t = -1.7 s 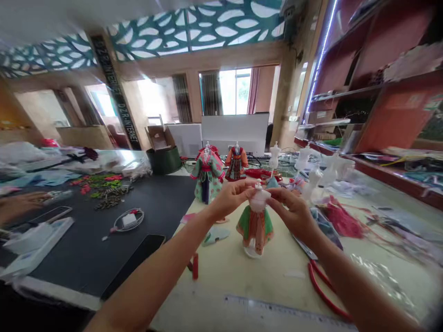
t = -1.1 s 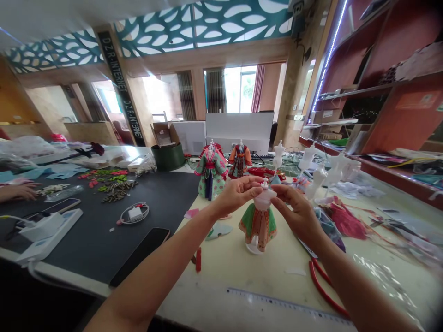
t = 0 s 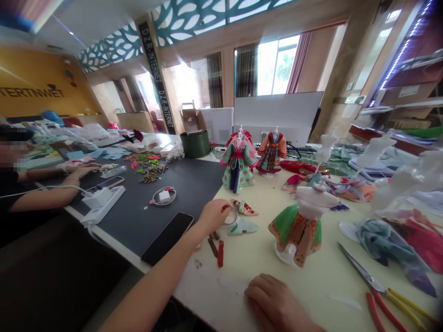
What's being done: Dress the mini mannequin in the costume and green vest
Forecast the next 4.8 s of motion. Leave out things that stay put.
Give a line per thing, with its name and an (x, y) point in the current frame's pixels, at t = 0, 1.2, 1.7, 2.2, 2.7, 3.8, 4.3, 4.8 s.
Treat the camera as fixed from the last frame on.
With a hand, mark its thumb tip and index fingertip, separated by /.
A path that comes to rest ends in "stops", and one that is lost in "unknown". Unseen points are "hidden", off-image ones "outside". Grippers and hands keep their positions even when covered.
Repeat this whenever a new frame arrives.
floral fabric sleeve with green cuff: (244, 209) (258, 249) (250, 231) (251, 227) (251, 242) (251, 242) (251, 242) hidden
left hand: (230, 207)/(232, 212) (256, 234)/(251, 233) (246, 221)/(247, 215) (245, 223)/(247, 219) (214, 204)/(217, 198) (224, 220)/(226, 224) (238, 204)/(235, 208) (273, 253)/(276, 253)
right hand: (252, 297)/(249, 306) (268, 276)/(263, 265) (264, 283)/(262, 288) (263, 286)/(258, 290) (264, 287)/(262, 294) (264, 280)/(265, 290) unknown

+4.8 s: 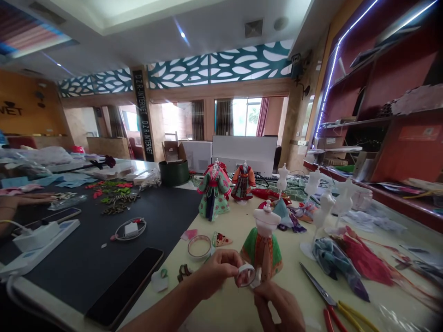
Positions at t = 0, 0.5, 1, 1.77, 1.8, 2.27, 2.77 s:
curled strip of white tape: (246, 274) (252, 277) (251, 275) (255, 274) (255, 274) (256, 275) (259, 281)
left hand: (239, 275)/(242, 275) (250, 283)/(246, 289) (248, 282)/(246, 288) (251, 280)/(253, 280) (252, 281)/(253, 281) (249, 278)/(254, 282) (252, 286)/(256, 289)
right hand: (260, 294)/(256, 300) (260, 283)/(256, 274) (259, 285)/(254, 275) (261, 280)/(259, 285) (261, 280)/(259, 285) (262, 283)/(258, 284) (319, 286)/(313, 280)

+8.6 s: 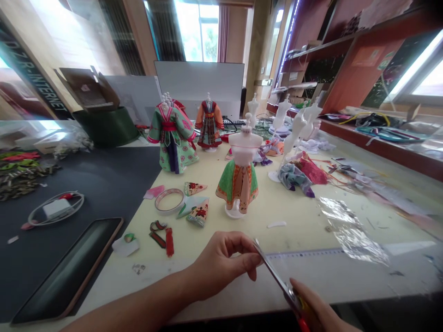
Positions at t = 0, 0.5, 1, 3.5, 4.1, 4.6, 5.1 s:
curled strip of white tape: (255, 246) (256, 246) (255, 246) (158, 199) hidden hidden hidden
scissors with red and yellow handles: hidden hidden (292, 296) (263, 246) (240, 228) stops
left hand: (264, 257)/(260, 260) (268, 257)/(261, 263) (267, 255)/(263, 263) (165, 198)/(170, 197) (172, 198)/(176, 202) (196, 204)/(197, 212) (207, 220)/(209, 222)

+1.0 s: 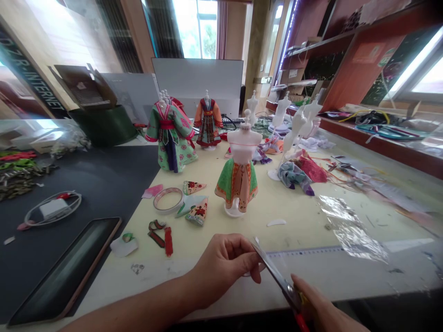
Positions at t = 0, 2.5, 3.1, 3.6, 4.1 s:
curled strip of white tape: (255, 245) (156, 199) hidden hidden hidden
scissors with red and yellow handles: (291, 294) (263, 245) (240, 227) stops
left hand: (267, 254)/(263, 263) (163, 197)/(169, 196) (170, 197)/(175, 201) (195, 203)/(196, 212) (206, 219)/(208, 221)
right hand: (296, 320)/(287, 280) (275, 254)/(263, 225) (251, 232)/(241, 213) stops

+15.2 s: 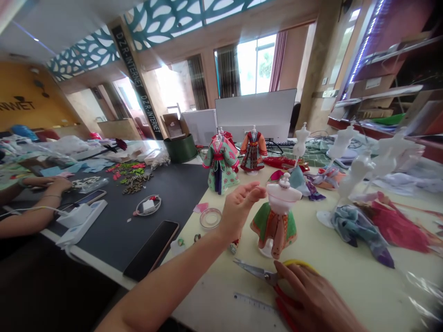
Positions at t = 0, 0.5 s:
left hand: (261, 189)/(260, 184) (229, 247)/(232, 248)

